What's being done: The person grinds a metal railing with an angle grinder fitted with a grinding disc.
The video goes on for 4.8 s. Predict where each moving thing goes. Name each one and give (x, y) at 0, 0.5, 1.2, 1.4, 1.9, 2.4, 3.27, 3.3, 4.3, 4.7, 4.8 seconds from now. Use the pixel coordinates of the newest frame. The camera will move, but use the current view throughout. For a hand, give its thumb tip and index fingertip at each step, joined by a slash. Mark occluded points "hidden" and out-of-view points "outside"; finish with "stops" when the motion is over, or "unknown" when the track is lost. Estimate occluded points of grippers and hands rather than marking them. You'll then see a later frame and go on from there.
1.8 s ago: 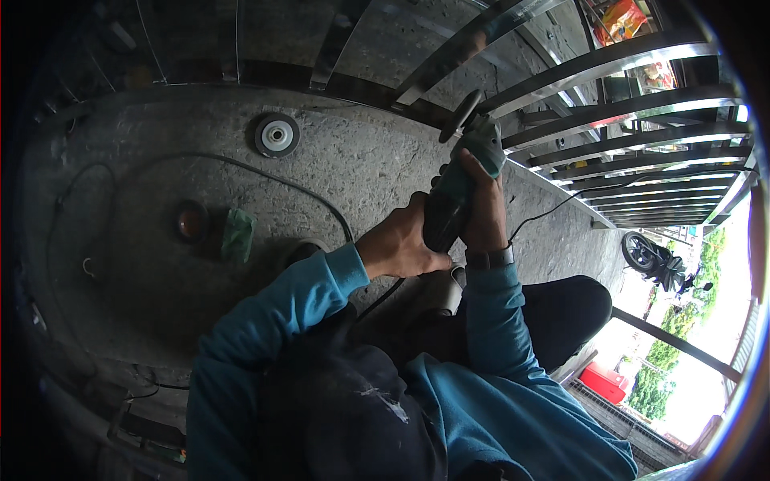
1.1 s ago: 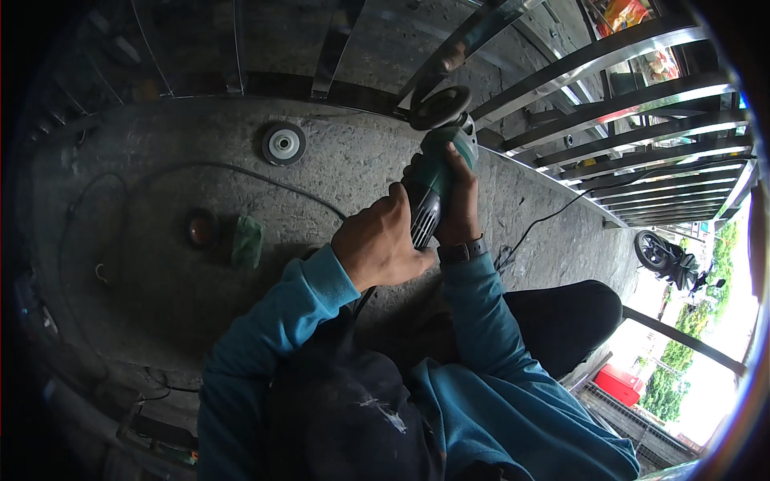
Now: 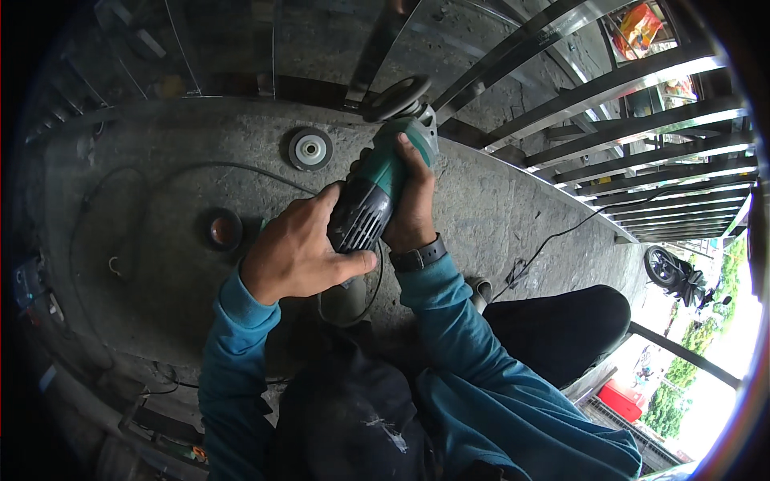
green angle grinder: (380, 172) (393, 178) (383, 174) (371, 168) (408, 205) (449, 241) (469, 268) (470, 269) (410, 206) (399, 187) (404, 192)
thin black extension cable: (555, 236) (555, 236) (555, 236) (555, 236) (555, 236) (555, 236) (555, 236) (555, 236) (538, 256) (518, 253) (536, 260)
left hand: (368, 260)/(331, 191) (376, 260)/(356, 204) (362, 251)/(338, 191) (350, 247)/(322, 181) (400, 288)/(384, 219) (405, 352)/(428, 266) (408, 325)/(452, 291) (408, 325)/(452, 290) (378, 233)/(384, 204) (366, 215)/(372, 179) (358, 212)/(363, 173)
right hand: (404, 136)/(378, 142) (408, 140)/(397, 146) (405, 138)/(388, 144) (391, 132)/(373, 140) (412, 168)/(430, 164) (443, 224)/(474, 217) (478, 244)/(479, 255) (480, 245)/(482, 256) (520, 279)/(523, 288) (497, 284)/(487, 286) (490, 303)/(486, 310)

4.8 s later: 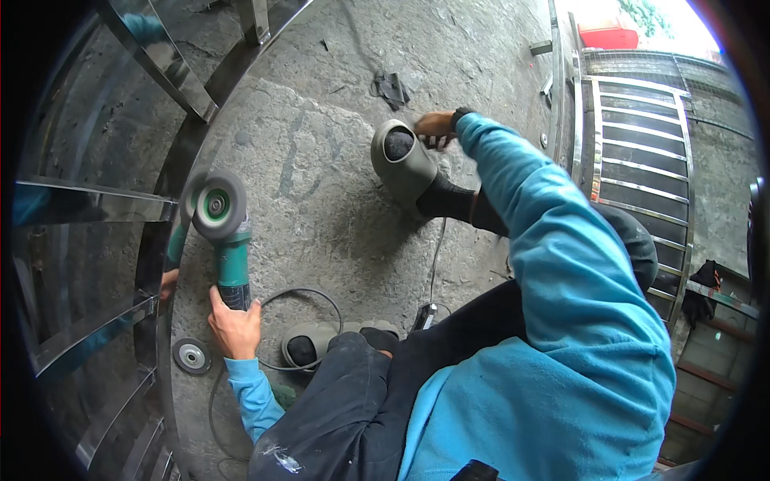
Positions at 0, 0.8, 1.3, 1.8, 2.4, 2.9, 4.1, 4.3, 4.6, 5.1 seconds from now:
green angle grinder: (231, 253) (220, 267) (225, 259) (230, 254) (286, 280) (286, 437) (294, 328) (293, 304) (298, 287) (294, 258)
green polishing compound block: (283, 393) (283, 393) (283, 393) (283, 393) (283, 393) (283, 393) (283, 393) (283, 393) (283, 393) (265, 368)
thin black extension cable: (371, 72) (584, 145) (374, 24) stops
left hand: (247, 318)/(210, 303) (242, 311)/(203, 294) (243, 313)/(206, 290) (258, 310)/(214, 294) (366, 320)/(320, 301) (484, 343)/(341, 438) (385, 295)/(354, 323) (393, 300)/(365, 320) (286, 386)/(261, 411) (258, 391)/(247, 373)
right hand: (400, 145)/(406, 150) (643, 104)/(641, 110) (520, 107)/(516, 103) (389, 107)/(365, 80) (334, 314)/(275, 285) (454, 459)/(96, 255) (298, 352)/(235, 317) (292, 330)/(238, 290) (296, 311)/(247, 272) (287, 273)/(249, 241)

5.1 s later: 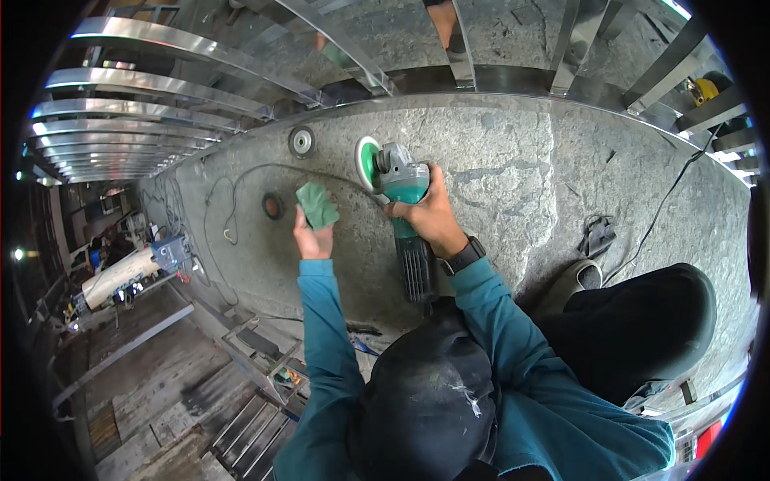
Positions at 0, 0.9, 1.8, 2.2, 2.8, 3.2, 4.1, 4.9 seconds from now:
green angle grinder: (407, 210) (406, 208) (393, 197) (398, 200) (394, 175) (391, 139) (401, 191) (389, 134)
green polishing compound block: (316, 204) (338, 196) (358, 252) (358, 252) hidden hidden hidden hidden
left hand: (294, 202)/(309, 190) (337, 207)/(322, 186) (388, 298)/(366, 264) (401, 307)/(371, 271) (400, 302)/(360, 218) (395, 246)/(364, 189) (432, 285)/(418, 238) (404, 225)/(403, 198)
right hand: (390, 208)/(411, 166) (388, 206)/(418, 156) (383, 185)/(417, 143) (387, 189)/(422, 146) (378, 151)/(426, 118) (375, 116)/(423, 82) (387, 175)/(420, 126) (374, 111)/(413, 103)

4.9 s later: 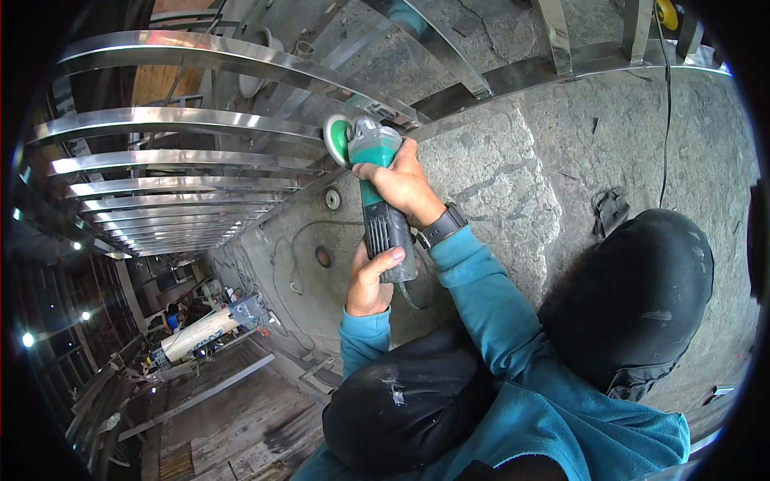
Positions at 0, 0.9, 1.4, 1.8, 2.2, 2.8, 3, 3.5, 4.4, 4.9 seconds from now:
green angle grinder: (375, 183) (384, 203) (385, 183) (385, 181) (381, 182) (382, 187) (385, 186) (386, 190) (394, 210) (394, 226)
left hand: (395, 250)/(399, 229) (399, 279)/(401, 247) (399, 256)/(403, 224) (402, 253)/(399, 221) (390, 257)/(397, 223) (392, 266)/(406, 229) (394, 263)/(407, 227) (398, 269)/(403, 235) (413, 288)/(411, 244) (429, 313)/(414, 250)
right hand: (360, 169)/(397, 150) (370, 187)/(410, 155) (371, 162)/(405, 146) (370, 164)/(394, 147) (368, 165)/(402, 144) (365, 180)/(411, 145) (372, 174)/(413, 142) (372, 180)/(407, 156) (376, 197)/(421, 163) (373, 224)/(417, 164)

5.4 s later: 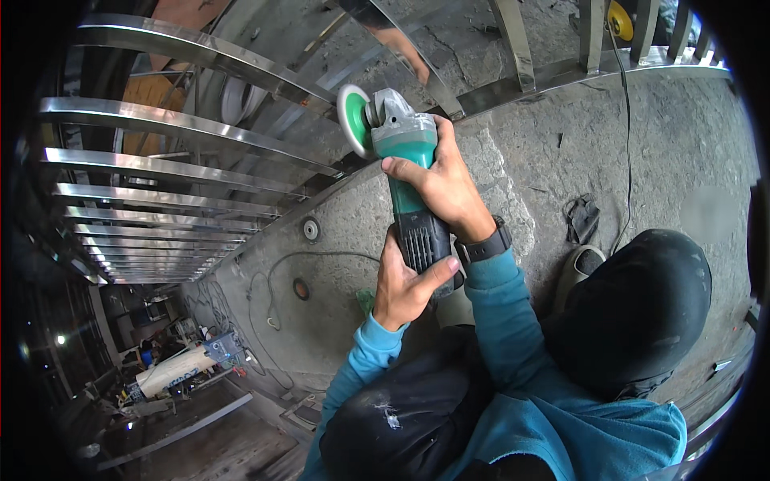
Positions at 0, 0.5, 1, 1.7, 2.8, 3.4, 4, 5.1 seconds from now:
green angle grinder: (410, 180) (438, 163) (459, 164) (441, 138) (456, 161) (445, 160) (451, 171) (441, 166)
left hand: (458, 261)/(428, 222) (480, 229)/(450, 211) (503, 240)/(460, 203) (501, 239)/(429, 170) (500, 245)/(438, 184) (487, 250)/(430, 183) (475, 255)/(429, 180) (476, 252)/(424, 179)
right hand: (388, 163)/(428, 120) (413, 150)/(427, 131) (437, 152)/(451, 154) (431, 122)/(445, 120) (440, 140)/(458, 139) (428, 140)/(448, 141) (436, 143)/(452, 145) (422, 146)/(437, 148)

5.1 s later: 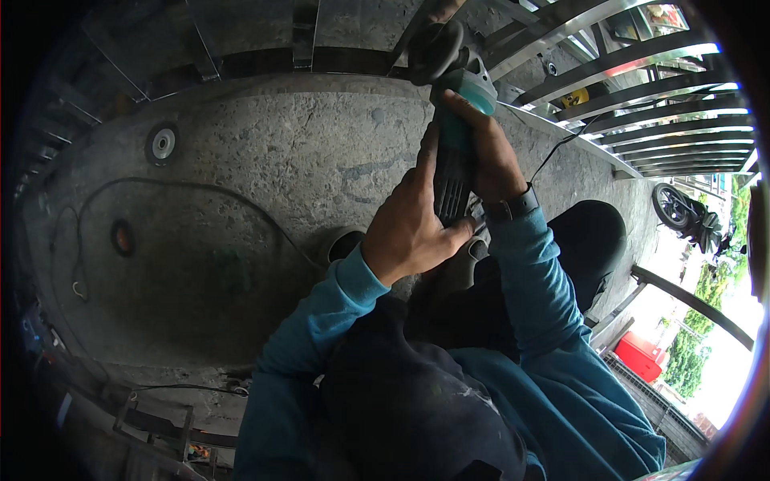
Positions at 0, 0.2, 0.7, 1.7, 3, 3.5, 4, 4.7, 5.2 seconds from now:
green angle grinder: (457, 125) (467, 137) (460, 133) (479, 157) (516, 136) (527, 127) (518, 117) (534, 141) (519, 114)
left hand: (464, 222)/(426, 127) (473, 234)/(433, 131) (465, 227)/(426, 129) (483, 266)/(449, 156) (575, 224)/(520, 153) (558, 176)/(523, 156) (559, 160)/(534, 137) (577, 202)/(551, 177) (568, 171)/(524, 135)
right hand: (449, 96)/(440, 104) (456, 103)/(454, 105) (456, 98)/(450, 104) (471, 134)/(492, 115) (491, 142)/(497, 66) (504, 142)/(513, 68) (493, 125)/(495, 53) (516, 162)/(521, 84) (498, 128)/(503, 57)

